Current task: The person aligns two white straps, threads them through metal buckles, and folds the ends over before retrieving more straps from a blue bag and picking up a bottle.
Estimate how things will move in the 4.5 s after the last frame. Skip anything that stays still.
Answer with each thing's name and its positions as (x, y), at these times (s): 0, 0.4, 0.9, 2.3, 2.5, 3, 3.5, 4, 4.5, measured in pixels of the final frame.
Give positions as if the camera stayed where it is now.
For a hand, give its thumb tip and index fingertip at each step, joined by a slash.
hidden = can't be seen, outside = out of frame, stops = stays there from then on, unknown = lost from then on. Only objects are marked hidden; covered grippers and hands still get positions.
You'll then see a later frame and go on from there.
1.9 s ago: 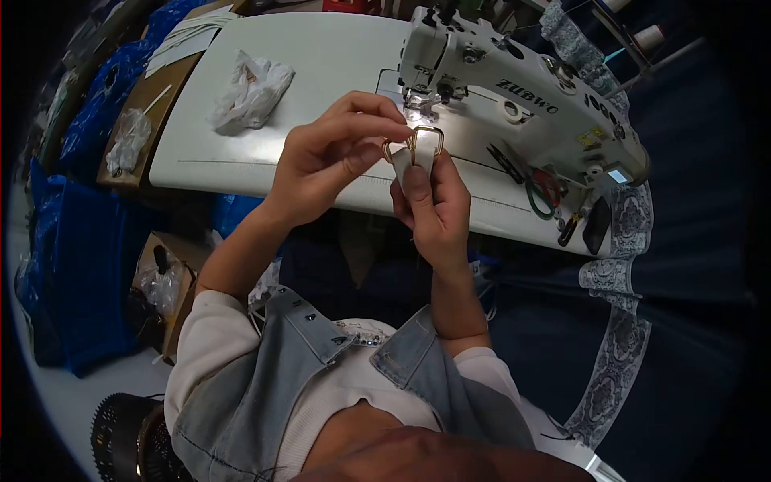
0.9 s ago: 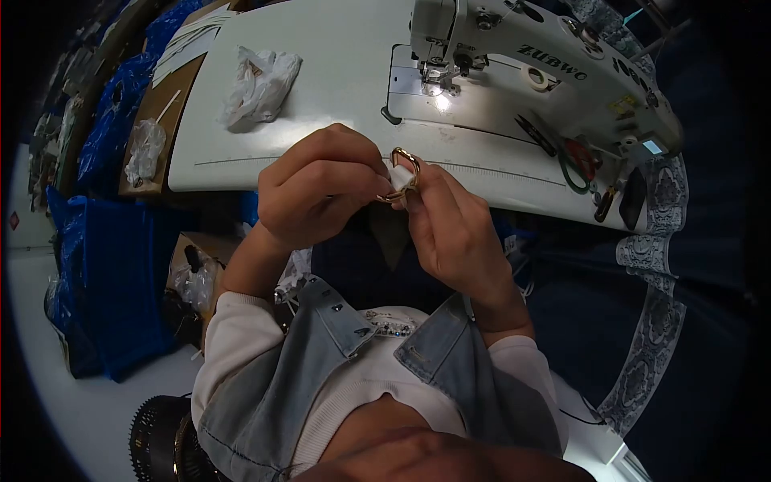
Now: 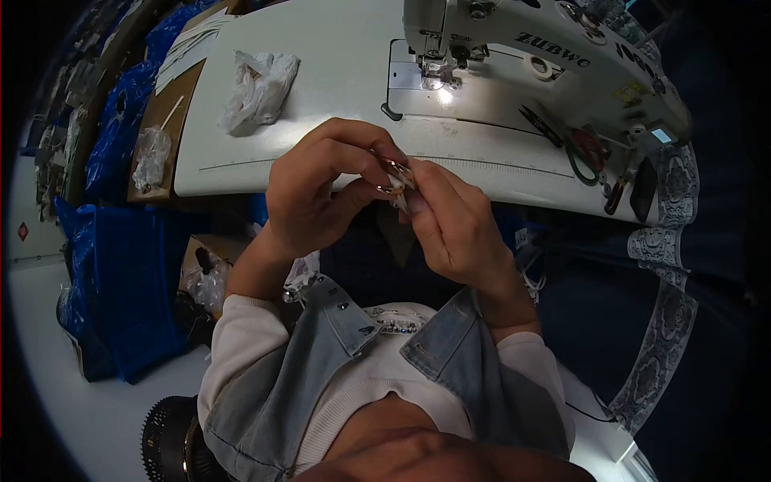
pair of white straps with gold buckles: (399, 186) (411, 193) (409, 202) (408, 175) (405, 178) (405, 179) (413, 182) (424, 198) (408, 156)
left hand: (388, 188)/(381, 175) (410, 212)/(401, 180) (410, 219)/(424, 180) (396, 188)/(416, 160) (390, 185)/(416, 165) (391, 183)/(420, 169) (400, 180)/(411, 167) (416, 201)/(422, 182) (379, 136)/(382, 123)
right hand: (410, 205)/(404, 168) (403, 216)/(410, 187) (411, 219)/(421, 198) (409, 193)/(414, 177) (408, 197)/(415, 181) (409, 199)/(417, 185) (414, 205)/(428, 197) (419, 208)/(422, 195) (421, 189)/(421, 179)

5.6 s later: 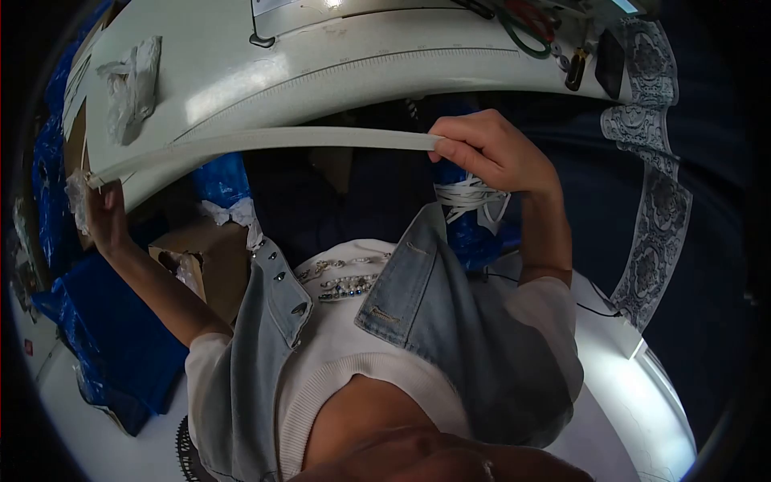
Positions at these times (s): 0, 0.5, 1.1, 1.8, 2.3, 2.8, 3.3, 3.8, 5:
pair of white straps with gold buckles: (271, 137) (295, 206) (278, 187) (295, 214) (284, 186) (290, 210) (353, 202) (386, 189) (301, 195)
left hand: (86, 192)/(90, 178) (293, 204)/(297, 198) (229, 206)/(224, 216) (228, 244)/(211, 231) (254, 208)/(264, 217) (275, 189)/(279, 190) (349, 218)/(336, 206) (382, 215)/(363, 209) (289, 192)/(290, 180)
right hand: (442, 145)/(439, 152) (310, 205)/(318, 206) (333, 183)/(343, 183) (338, 218)/(333, 185) (291, 170)/(313, 158) (281, 243)/(292, 233) (340, 228)/(350, 191) (421, 196)/(395, 160) (303, 216)/(294, 182)

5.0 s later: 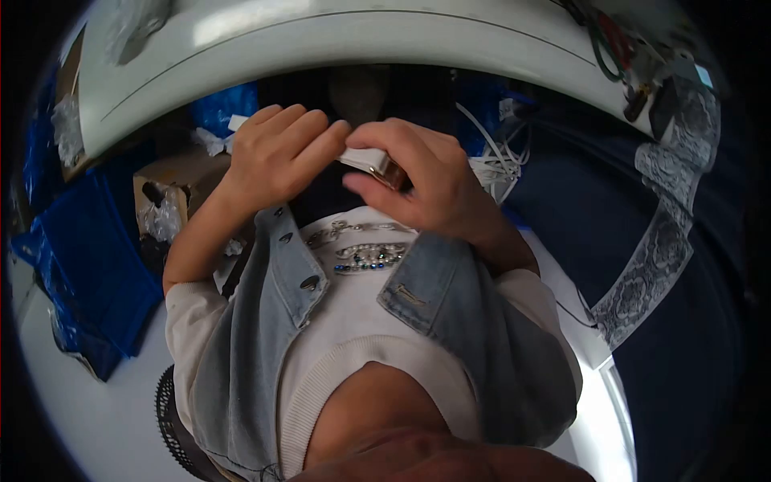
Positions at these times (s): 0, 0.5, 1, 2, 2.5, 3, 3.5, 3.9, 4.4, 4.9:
pair of white straps with gold buckles: (355, 157) (473, 168) (442, 192) (438, 151) (473, 170) (508, 185) hidden hidden hidden hidden
left hand: (334, 147)/(343, 135) (401, 177)/(393, 175) (354, 207)/(337, 199) (387, 161)/(384, 172) (386, 175)/(379, 188) (492, 192)/(489, 186) (343, 115)/(354, 105) (163, 157)/(171, 148) (289, 210)/(292, 210) (251, 171)/(253, 168)
right hand: (355, 185)/(356, 142) (533, 174)/(540, 146) (510, 205)/(526, 191) (473, 147)/(443, 115) (551, 164)/(543, 154) (553, 197)/(546, 186) (443, 164)/(439, 155) (473, 117)/(472, 116) (157, 139)/(126, 138) (121, 148)/(86, 158)

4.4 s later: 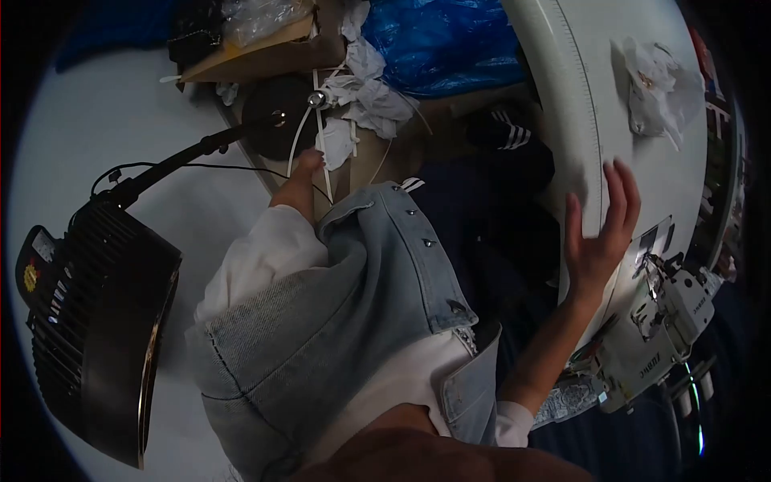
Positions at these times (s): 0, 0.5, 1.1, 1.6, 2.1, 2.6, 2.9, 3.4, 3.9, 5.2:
small bunch of white straps: (311, 130) (311, 130) (306, 147) (338, 132) (353, 27) (398, 61) (527, 115) outside (237, 19) (241, 14)
blue plastic bag of straps: (446, 42) (446, 42) (446, 42) (446, 42) (446, 42) (446, 42) (446, 42) (446, 42) (446, 42) (474, 22)
left hand: (320, 151)/(322, 154) (349, 93)/(352, 94) (343, 60)/(330, 63) (329, 69)/(322, 73) (368, 26)/(358, 34) outside outside outside (242, 22)/(235, 28) (442, 65)/(444, 64)
right hand: (584, 196)/(609, 170) (507, 12)/outside (517, 32)/outside unknown

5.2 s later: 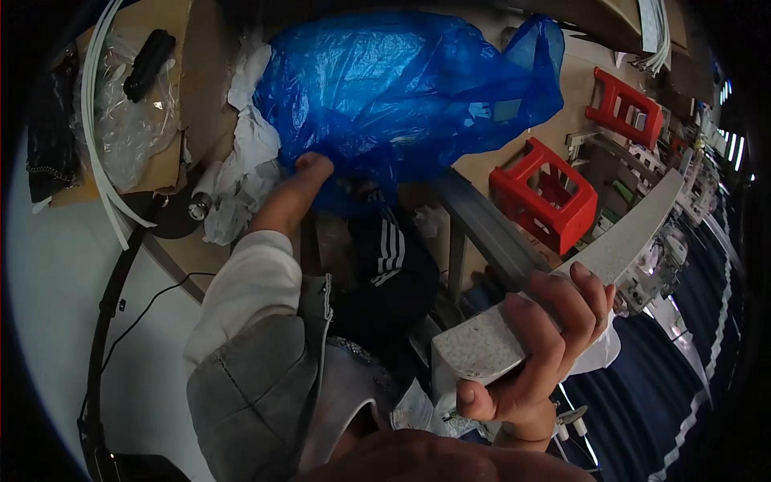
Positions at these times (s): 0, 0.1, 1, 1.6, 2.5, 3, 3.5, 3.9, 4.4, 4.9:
large bundle of white straps: hidden hidden (378, 103) (379, 114) (382, 133) (382, 139) (459, 191) hidden hidden hidden
blue plastic bag of straps: (398, 99) (392, 102) (388, 96) (384, 99) (375, 106) stops
left hand: (344, 155)/(346, 150) (355, 155)/(357, 148) (353, 116)/(354, 106) unknown
right hand: (454, 387)/(510, 306) (455, 386)/(509, 307) (456, 386)/(521, 325) (451, 386)/(516, 323) (463, 349)/(526, 317) (454, 380)/(516, 306) (470, 366)/(527, 327) (471, 377)/(523, 344) (472, 383)/(523, 341) (469, 388)/(524, 339)

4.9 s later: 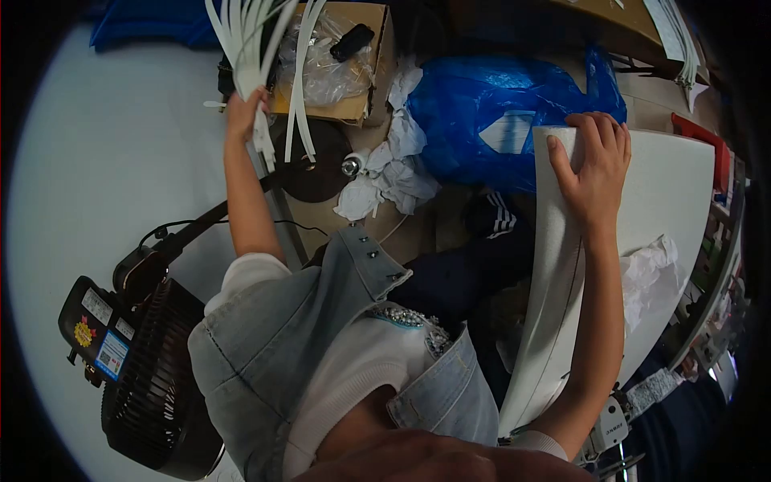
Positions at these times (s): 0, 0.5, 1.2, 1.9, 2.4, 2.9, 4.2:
large bundle of white straps: (249, 66) (288, 89) (297, 85) (314, 74) (314, 74) (314, 74) hidden
white bottle with metal cap: (355, 163) (355, 163) (355, 163) (360, 162) (422, 283) (542, 420) (538, 454)
left hand: (263, 90)/(263, 96) (293, 132)/(295, 136) (297, 123)/(281, 118) (357, 172)/(351, 155) (410, 345)/(445, 319) (529, 464)/(564, 468) outside
right hand: (555, 140)/(576, 127) (555, 140)/(576, 125) (553, 142)/(573, 126) (544, 134)/(563, 114) (452, 329)/(458, 279) (509, 420)/(558, 420) (513, 442)/(548, 452)

